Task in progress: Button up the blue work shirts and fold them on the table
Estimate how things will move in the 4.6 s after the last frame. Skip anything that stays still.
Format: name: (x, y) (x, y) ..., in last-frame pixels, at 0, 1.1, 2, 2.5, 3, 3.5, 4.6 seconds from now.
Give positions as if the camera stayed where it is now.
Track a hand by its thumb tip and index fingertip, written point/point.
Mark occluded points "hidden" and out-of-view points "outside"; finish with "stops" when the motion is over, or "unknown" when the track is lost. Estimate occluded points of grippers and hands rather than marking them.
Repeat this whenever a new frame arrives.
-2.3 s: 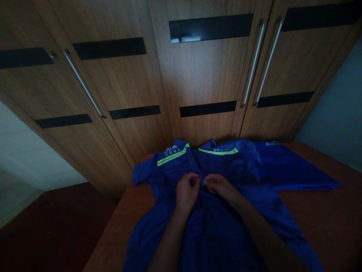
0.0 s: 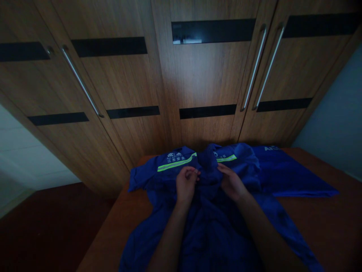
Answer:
left hand: (199, 170)/(196, 170) (200, 173)/(200, 171) (200, 171)/(197, 171) (201, 174)/(199, 173) (201, 177)/(203, 173) (211, 185)/(216, 184) (204, 164)/(204, 163)
right hand: (218, 168)/(211, 164) (206, 175)/(204, 165) (204, 174)/(200, 169) (205, 172)/(203, 171) (206, 173)/(205, 171) (211, 170)/(210, 164) (212, 173)/(208, 161)

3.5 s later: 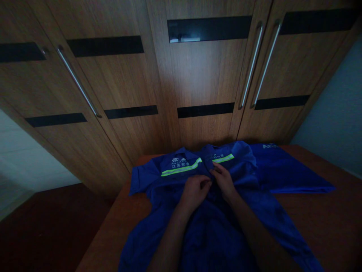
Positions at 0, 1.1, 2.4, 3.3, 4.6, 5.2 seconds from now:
left hand: (210, 184)/(215, 182) (202, 163)/(203, 162) (198, 170)/(199, 168) (197, 172)/(198, 170) (200, 172)/(200, 171) (200, 173)/(199, 170)
right hand: (210, 169)/(208, 163) (210, 172)/(207, 160) (204, 180)/(199, 169) (202, 182)/(199, 168) (204, 174)/(200, 171) (204, 173)/(202, 169)

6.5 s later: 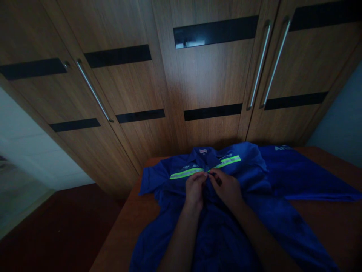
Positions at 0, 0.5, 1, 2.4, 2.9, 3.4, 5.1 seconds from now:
left hand: (209, 175)/(206, 173) (210, 174)/(208, 174) (211, 179)/(213, 185) (168, 178)/(161, 175) (154, 167)/(153, 168) (150, 185)/(152, 184) (159, 173)/(156, 175)
right hand: (210, 176)/(209, 174) (213, 172)/(213, 173) (217, 169)/(216, 176) (255, 168)/(266, 174) (262, 154)/(271, 153) (263, 166)/(262, 167) unknown

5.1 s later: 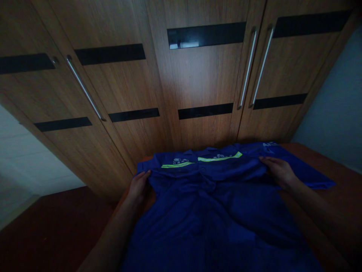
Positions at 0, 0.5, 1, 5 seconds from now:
left hand: (153, 171)/(150, 173) (139, 167)/(138, 166) (147, 172)/(143, 172) (152, 164)/(157, 166)

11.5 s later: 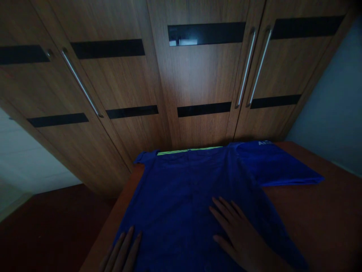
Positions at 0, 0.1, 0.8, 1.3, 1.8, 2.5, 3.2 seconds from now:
blue work shirt with reflective stripes: (198, 210) (198, 210) hidden hidden (191, 195) (194, 188) (193, 187)
right hand: (218, 236)/(210, 210) (231, 236)/(223, 210) unknown

